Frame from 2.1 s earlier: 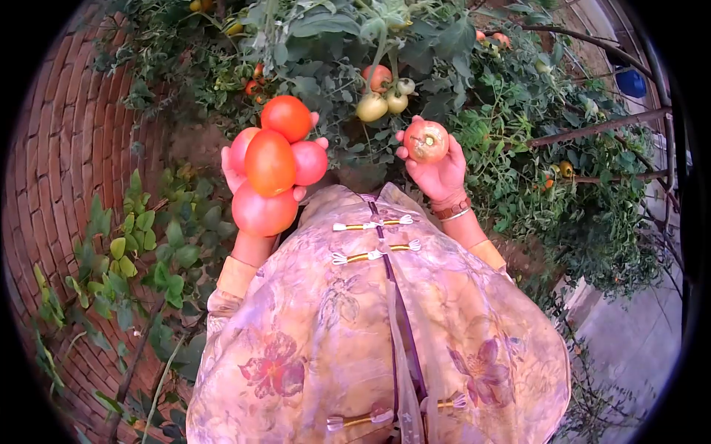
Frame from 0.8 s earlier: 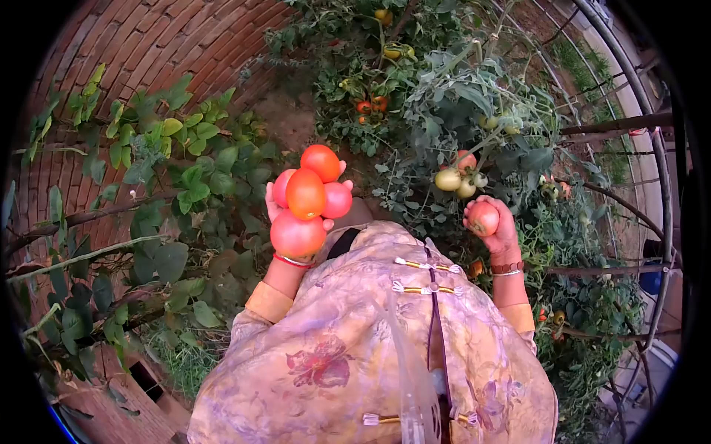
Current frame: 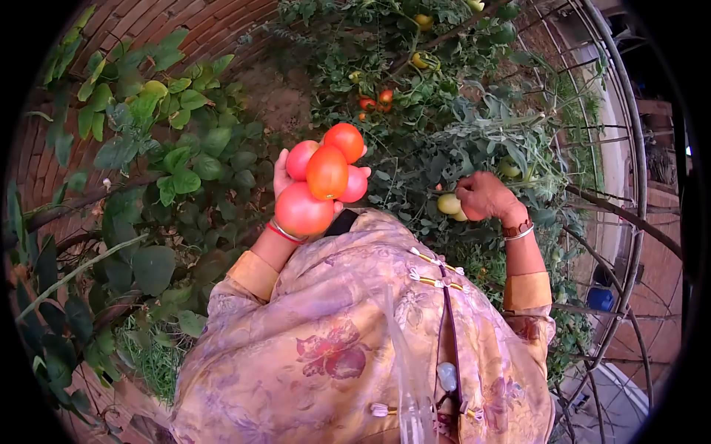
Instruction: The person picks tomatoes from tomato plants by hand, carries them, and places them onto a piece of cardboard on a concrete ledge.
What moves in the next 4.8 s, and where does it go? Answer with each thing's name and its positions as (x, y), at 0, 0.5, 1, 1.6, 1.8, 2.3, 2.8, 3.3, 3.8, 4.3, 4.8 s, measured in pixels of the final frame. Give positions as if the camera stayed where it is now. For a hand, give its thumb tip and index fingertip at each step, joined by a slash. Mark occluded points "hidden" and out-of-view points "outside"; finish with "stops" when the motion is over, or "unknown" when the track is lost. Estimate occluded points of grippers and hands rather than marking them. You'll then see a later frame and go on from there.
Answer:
bunch of red tomatoes: (322, 178) (302, 161) (292, 165) (340, 200) (347, 211) (366, 237) (338, 185) (264, 104) (247, 104) (252, 90) (255, 82)
large pink tomato: (467, 196) (422, 183) (457, 260) (464, 261) (461, 262) (462, 261) (444, 240) (367, 121) (345, 60) (350, 48) (348, 50)
small pink tomato: (301, 160) (280, 147) (263, 152) hidden hidden hidden (314, 170) (245, 92) (229, 100) (236, 90) (238, 82)
left hand: (277, 146)/(350, 140) (256, 135)/(320, 119) (252, 149)/(312, 123) (309, 184)/(361, 155) (320, 200)/(365, 166) (344, 228)/(384, 192) (293, 161)/(360, 141) (223, 84)/(281, 69) (209, 92)/(264, 86) (230, 80)/(251, 82) (235, 75)/(251, 79)
right hand: (459, 193)/(463, 201) (423, 158)/(413, 164) (466, 242)/(458, 242) (475, 245)/(465, 245) (470, 247)/(462, 246) (470, 246)/(463, 245) (452, 220)/(442, 219) (371, 100)/(360, 103) (343, 46)/(338, 49) (349, 36)/(349, 38) (352, 29)/(351, 30)

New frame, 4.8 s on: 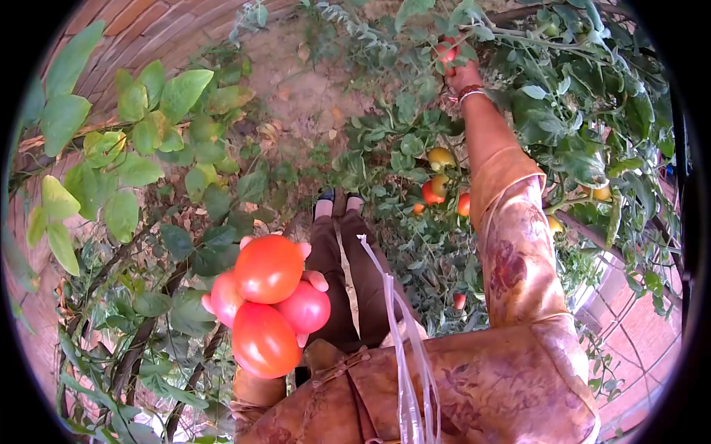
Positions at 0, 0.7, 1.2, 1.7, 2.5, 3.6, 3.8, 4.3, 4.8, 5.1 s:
bunch of red tomatoes: (269, 304) (278, 350) (296, 422) outside outside outside outside outside outside outside
large pink tomato: (443, 90) (442, 107) (449, 399) outside outside outside outside outside outside outside
pink tomato with green top: (447, 51) (461, 84) (477, 419) outside outside outside outside outside outside outside
small pink tomato: (226, 297) (232, 337) (250, 414) outside outside outside outside outside outside outside
left hand: (212, 285)/(251, 228) (183, 343)/(270, 263) (196, 424)/(335, 368) outside/(417, 443) outside outside outside outside outside outside
right hand: (457, 45)/(453, 43) (459, 73)/(459, 79) (524, 354)/(440, 353) outside outside outside outside outside outside outside

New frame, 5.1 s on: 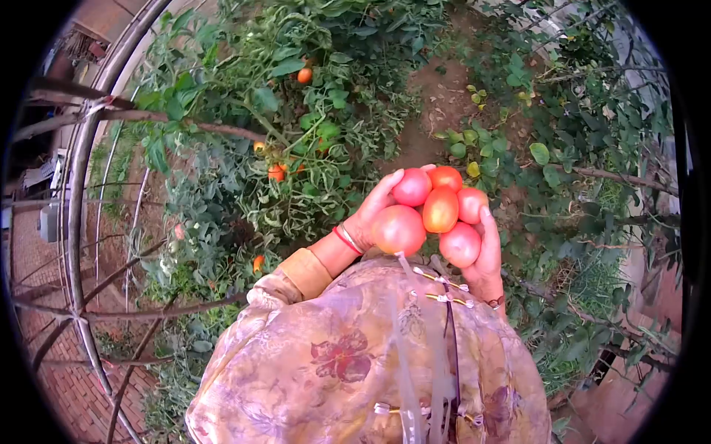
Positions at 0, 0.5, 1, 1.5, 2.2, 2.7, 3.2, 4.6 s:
bunch of red tomatoes: (420, 208) (454, 104) (515, 39) (532, 23) outside outside outside outside
large pink tomato: (460, 244) (484, 139) (539, 64) (549, 46) outside outside outside outside
pink tomato with green top: (471, 205) (488, 110) (537, 49) (551, 37) outside outside outside outside
small pink tomato: (411, 186) (442, 88) (507, 28) (526, 15) outside outside outside outside
left hand: (403, 167)/(440, 170) (441, 62)/(469, 75) (502, 14)/(516, 30) (525, 4)/(534, 19) outside outside outside outside
right hand: (487, 203)/(458, 192) (500, 108)/(479, 103) (544, 48)/(530, 44) (556, 37)/(544, 33) outside outside outside outside

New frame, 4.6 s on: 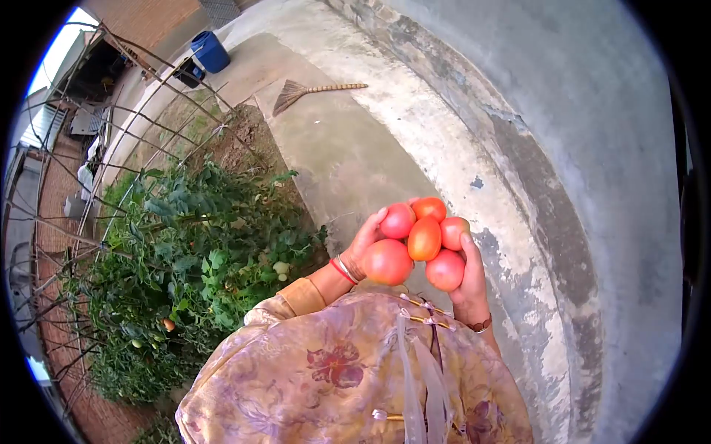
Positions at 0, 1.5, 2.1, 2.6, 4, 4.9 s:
bunch of red tomatoes: (407, 239) (280, 2) outside outside outside outside
large pink tomato: (446, 270) outside outside outside outside outside
pink tomato with green top: (454, 233) outside outside outside outside outside
small pink tomato: (397, 220) (273, 3) outside outside outside outside
left hand: (384, 202)/(421, 199) (265, 2)/outside outside outside outside outside
right hand: (463, 233)/(444, 222) outside outside outside outside outside

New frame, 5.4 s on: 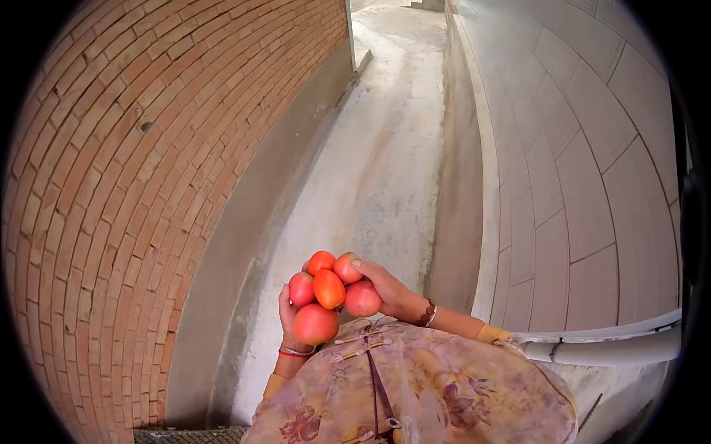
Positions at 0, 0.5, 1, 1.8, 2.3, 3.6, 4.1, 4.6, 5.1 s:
bunch of red tomatoes: (318, 295) (334, 136) (344, 66) (376, 21) (394, 10) (422, 0) outside outside (453, 3)
large pink tomato: (362, 299) (362, 148) (365, 69) (389, 28) (404, 15) (429, 3) (434, 1) (445, 2) (455, 6)
pink tomato with green top: (349, 268) (359, 122) (362, 54) (390, 21) (404, 9) outside outside (447, 0) (458, 4)
small pink tomato: (302, 289) (315, 83) (342, 27) outside outside outside outside outside outside
left hand: (280, 281)/(320, 270) (316, 111)/(341, 113) (332, 49)/(349, 52) (372, 12)/(381, 15) (391, 2)/(398, 4) outside outside outside outside/(456, 3)
right hand: (355, 262)/(337, 270) (364, 115)/(351, 123) (366, 48)/(357, 54) (391, 18)/(386, 22) (406, 6)/(400, 9) outside outside outside/(446, 0) (459, 3)/(458, 5)

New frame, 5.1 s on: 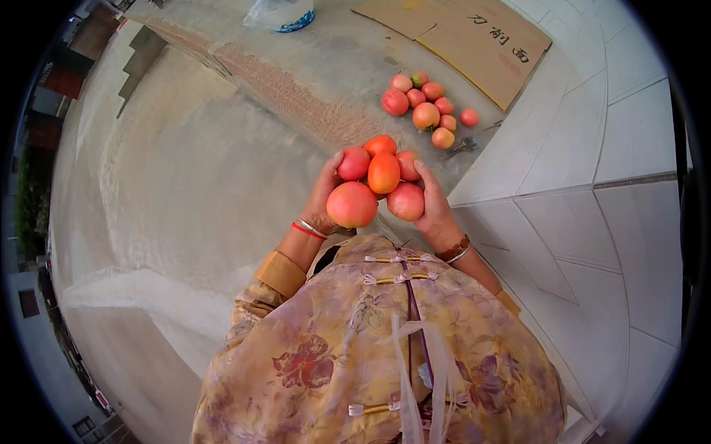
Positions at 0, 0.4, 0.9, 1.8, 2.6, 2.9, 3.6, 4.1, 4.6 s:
bunch of red tomatoes: (367, 180) (405, 78) (444, 57) (443, 74) stops
large pink tomato: (405, 201) (424, 116) (455, 88) (453, 108) (456, 103) stops
pink tomato with green top: (409, 165) (440, 91) (470, 74) (468, 95) stops
small pink tomato: (353, 163) (386, 4) outside (443, 21) (447, 14) (447, 14) (455, 44) (452, 58) (463, 56)
left hand: (341, 149)/(375, 152) (400, 48)/(420, 65) (453, 34)/(460, 55) (455, 59)/(455, 67) (429, 65)/(430, 61) (427, 69)/(431, 62) (455, 55)/(458, 43) (451, 65)/(453, 60) (426, 70)/(429, 60)
right hand: (420, 162)/(399, 160) (447, 82)/(434, 80) (474, 66)/(462, 65) (463, 84)/(470, 95) (431, 142)/(436, 136) (416, 205)/(419, 199) (569, 203)/(570, 202) (573, 201)/(573, 207) (539, 214)/(546, 204)

